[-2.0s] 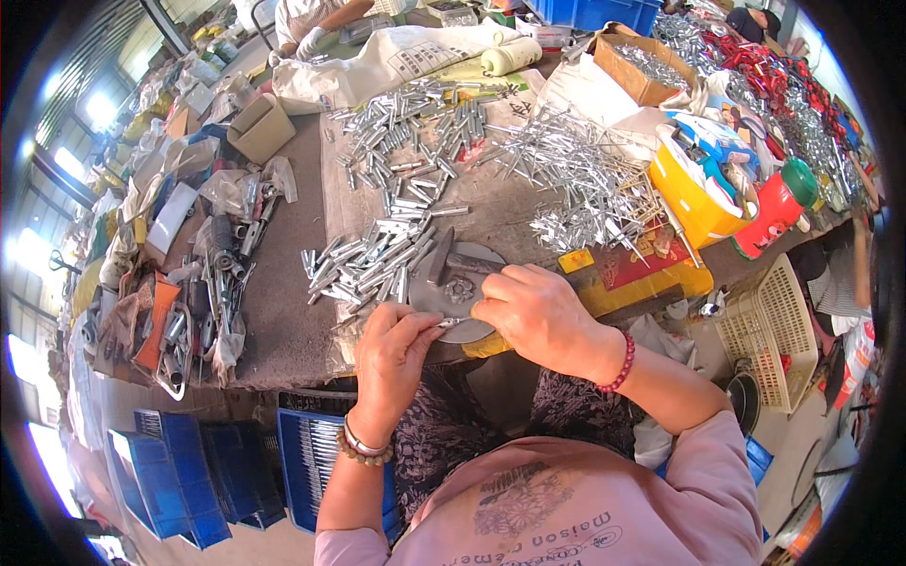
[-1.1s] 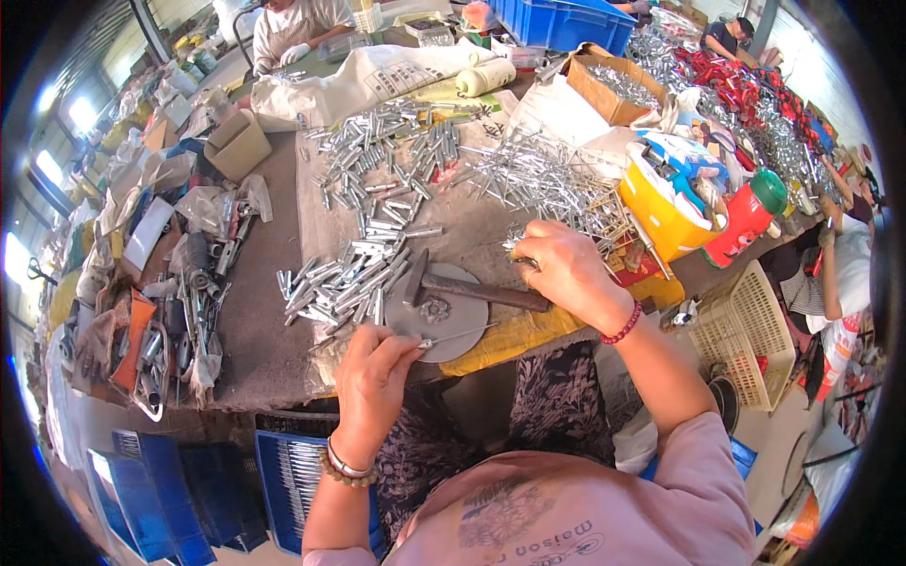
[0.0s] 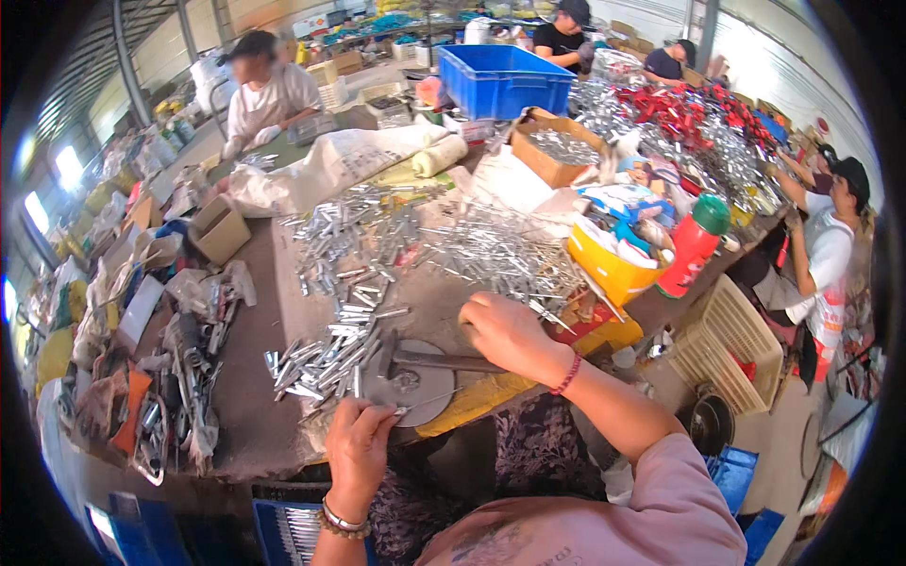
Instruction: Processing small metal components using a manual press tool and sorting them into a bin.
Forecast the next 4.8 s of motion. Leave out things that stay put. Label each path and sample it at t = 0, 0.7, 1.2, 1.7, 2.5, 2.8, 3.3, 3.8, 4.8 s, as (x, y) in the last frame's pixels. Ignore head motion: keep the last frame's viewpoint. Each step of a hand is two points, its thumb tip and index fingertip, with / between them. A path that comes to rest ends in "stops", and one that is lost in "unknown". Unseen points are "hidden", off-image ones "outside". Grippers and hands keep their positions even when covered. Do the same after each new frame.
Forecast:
hammer with dark handle: (436, 361) (436, 361) (436, 361) (441, 342) (434, 383) (436, 363) stops
metal sleeve with thin rod: (403, 410) (400, 404) hidden hidden (411, 401) (411, 405) (414, 415) (378, 447) hidden
left hand: (394, 420)/(389, 413) (395, 418)/(391, 411) (413, 398)/(402, 399) (401, 413)/(399, 410) (401, 415)/(394, 405) (399, 414)/(395, 401) (401, 439)/(382, 410) (382, 454)/(344, 432) (300, 550)/(284, 555)
right hand: (471, 333)/(472, 327) (419, 393)/(408, 392) (445, 381)/(435, 375) (482, 356)/(456, 333) (466, 398)/(434, 370) (464, 401)/(452, 390) (450, 457)/(450, 445) (444, 487)/(423, 459) (456, 481)/(438, 465)

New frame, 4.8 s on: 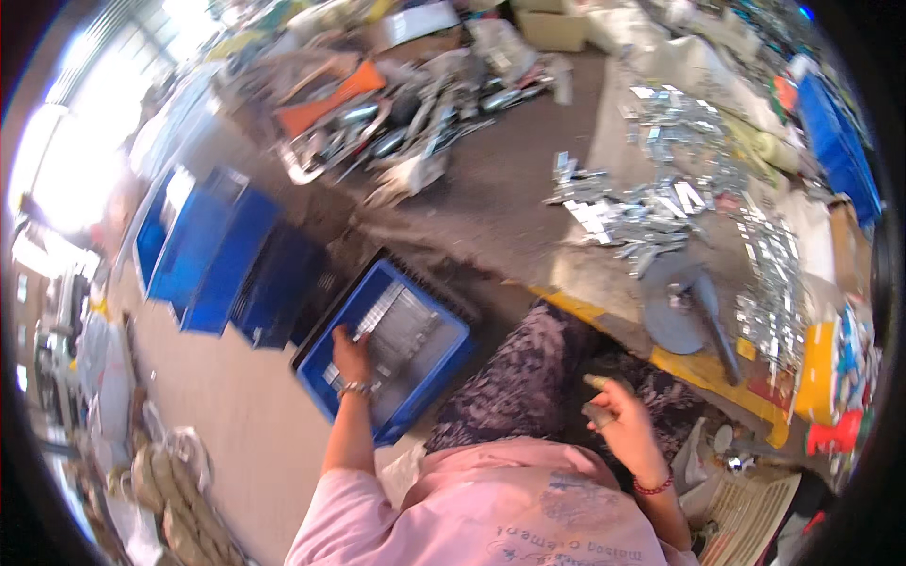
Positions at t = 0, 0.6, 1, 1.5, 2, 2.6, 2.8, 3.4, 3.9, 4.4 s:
silver metal sleeve: hidden hidden (565, 222) (641, 313) (646, 320) (646, 319) (645, 319) (642, 318) (634, 320) (652, 319)
left hand: (365, 334)/(345, 326) (595, 243)/(579, 202) (560, 238)/(575, 205) (622, 314)/(641, 307) (635, 321)/(641, 311) (632, 320)/(643, 307) (632, 319)/(641, 309) (625, 314)/(636, 308) (620, 319)/(627, 314) (640, 317)/(643, 311)
right hand: (586, 411)/(587, 383) (591, 417)/(594, 387) (751, 385)/(759, 373) (757, 367)/(761, 366) (681, 346)/(682, 344) (674, 345)/(678, 341) (672, 346)/(676, 338) (741, 313)/(743, 306) (720, 310)/(726, 310) (683, 329)/(688, 313)

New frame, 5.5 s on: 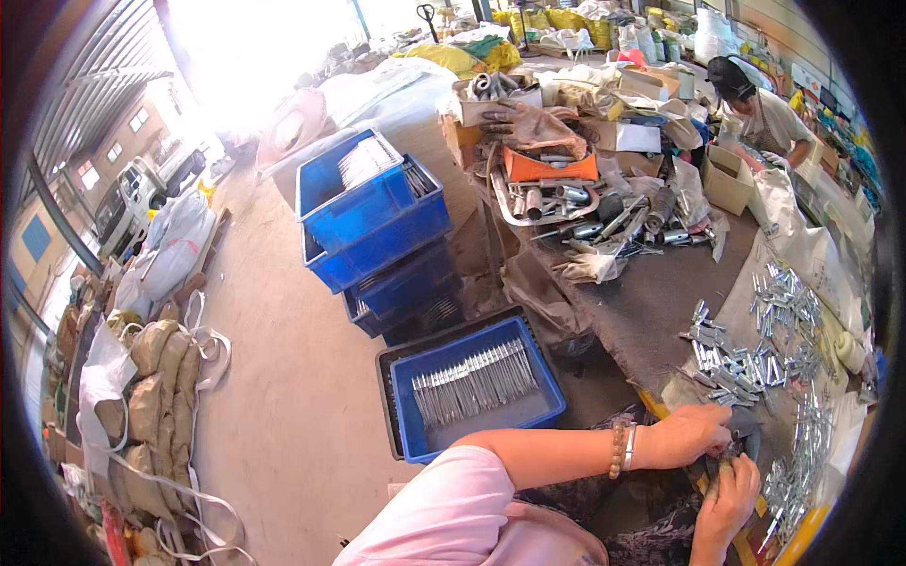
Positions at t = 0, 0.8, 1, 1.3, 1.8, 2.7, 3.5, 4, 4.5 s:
hammer with dark handle: (747, 441) (735, 483) (737, 488) (743, 473) (754, 473) stops
silver metal sleeve: hidden (709, 452) (710, 458) (710, 454) (702, 458) (584, 395) hidden hidden hidden
thin metal rod: hidden (718, 468) (720, 471) (719, 471) (691, 486) (575, 434) hidden hidden hidden
left hand: (708, 453)/(708, 446) (700, 449)/(709, 444) (700, 452)/(711, 447) (699, 450)/(708, 445) (695, 450)/(716, 442) (581, 409)/(578, 383) (459, 365)/(447, 351) (682, 381)/(693, 368) (684, 373)/(688, 365)
right hand: (719, 484)/(727, 465) (726, 512)/(746, 474) (723, 514)/(745, 477) (725, 502)/(751, 466) (678, 507)/(689, 502) (624, 510)/(638, 485) (618, 510)/(622, 492) (618, 508)/(626, 489) (754, 545)/(766, 537)

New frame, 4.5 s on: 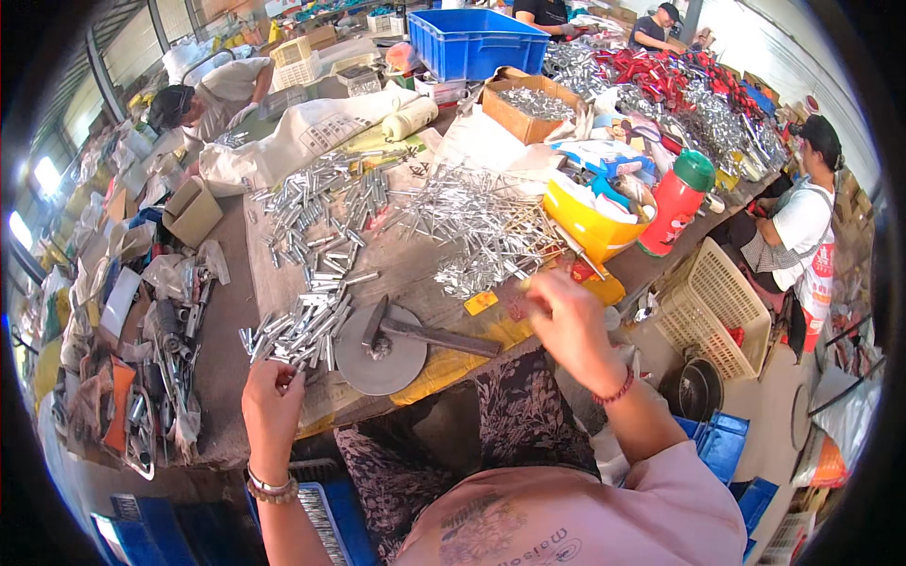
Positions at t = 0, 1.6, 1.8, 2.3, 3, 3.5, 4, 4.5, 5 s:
hammer with dark handle: (425, 335) (425, 335) (425, 335) (425, 335) (425, 335) (425, 335) (425, 335) (399, 331) (421, 368)
silver metal sleeve: (290, 375) (368, 383) (371, 382) (369, 385) (373, 382) stops
left hand: (295, 378)/(288, 372) (365, 392)/(358, 380) stops
right hand: (531, 303)/(526, 289) (426, 373)/(426, 370) (430, 371)/(416, 366) (449, 343)/(439, 334) (461, 300)/(466, 291) (378, 372)/(348, 347) (384, 370)/(357, 347) (417, 349)/(390, 319) (444, 379)/(396, 364)

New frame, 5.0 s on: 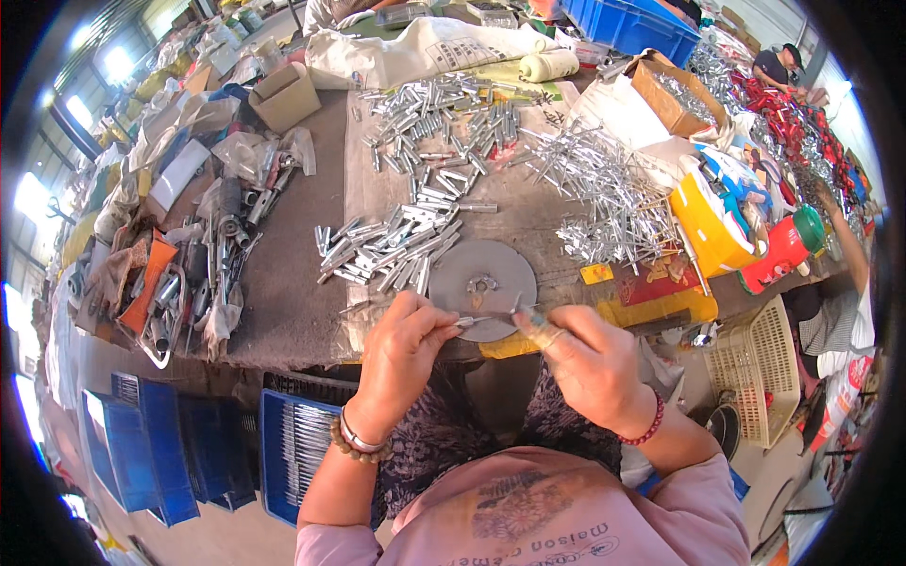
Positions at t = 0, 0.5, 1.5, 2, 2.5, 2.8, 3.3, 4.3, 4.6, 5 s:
hammer with dark handle: (535, 324) (525, 316) (528, 277) stops
silver metal sleeve: (464, 323) (463, 321) (464, 329) (465, 329) (409, 353) (315, 439) (302, 466) hidden hidden hidden
thin metal rod: (490, 318) (490, 316) (494, 326) (487, 369) (436, 403) hidden hidden hidden hidden hidden
silver metal sleeve: hidden hidden hidden hidden hidden hidden hidden (369, 286) (354, 313) (358, 311)
left hand: (451, 332)/(448, 322) (451, 332)/(448, 320) (447, 340)/(451, 322) (451, 361)/(437, 321) (419, 374)/(387, 345) (325, 447)/(309, 441) (306, 464)/(294, 464) (370, 302)/(366, 280) (340, 329)/(338, 301) (365, 315)/(367, 295)
right hand: (546, 343)/(512, 313) (547, 347)/(512, 310) (530, 335)/(527, 318) (496, 397)/(501, 380) (482, 424)/(464, 387) (480, 417)/(459, 386) (476, 412)/(462, 392) (506, 404)/(498, 375) (626, 270)/(626, 257) (614, 250)/(616, 243)

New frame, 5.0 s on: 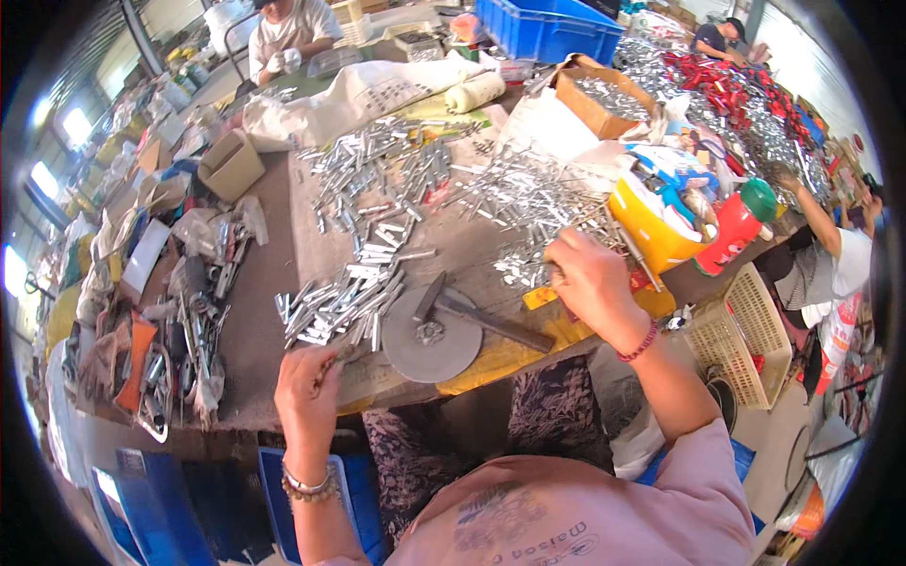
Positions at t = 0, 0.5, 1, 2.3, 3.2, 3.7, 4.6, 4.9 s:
hammer with dark handle: (481, 318) (481, 318) (481, 318) (481, 318) (481, 318) (481, 318) (481, 318) (471, 301)
silver metal sleeve: (326, 368) (410, 360) (414, 359) (421, 366) (438, 346) hidden hidden hidden
left hand: (333, 370)/(331, 353) (413, 370)/(413, 348) (407, 367)/(406, 356) (412, 376)/(408, 366) (434, 354)/(421, 357) stops
right hand: (556, 269)/(556, 263) (477, 353)/(469, 341) (468, 353)/(473, 357) (525, 283)/(521, 280) (533, 260)/(526, 251) (472, 318)/(445, 298) (466, 329)/(427, 310) (504, 313)/(474, 282)

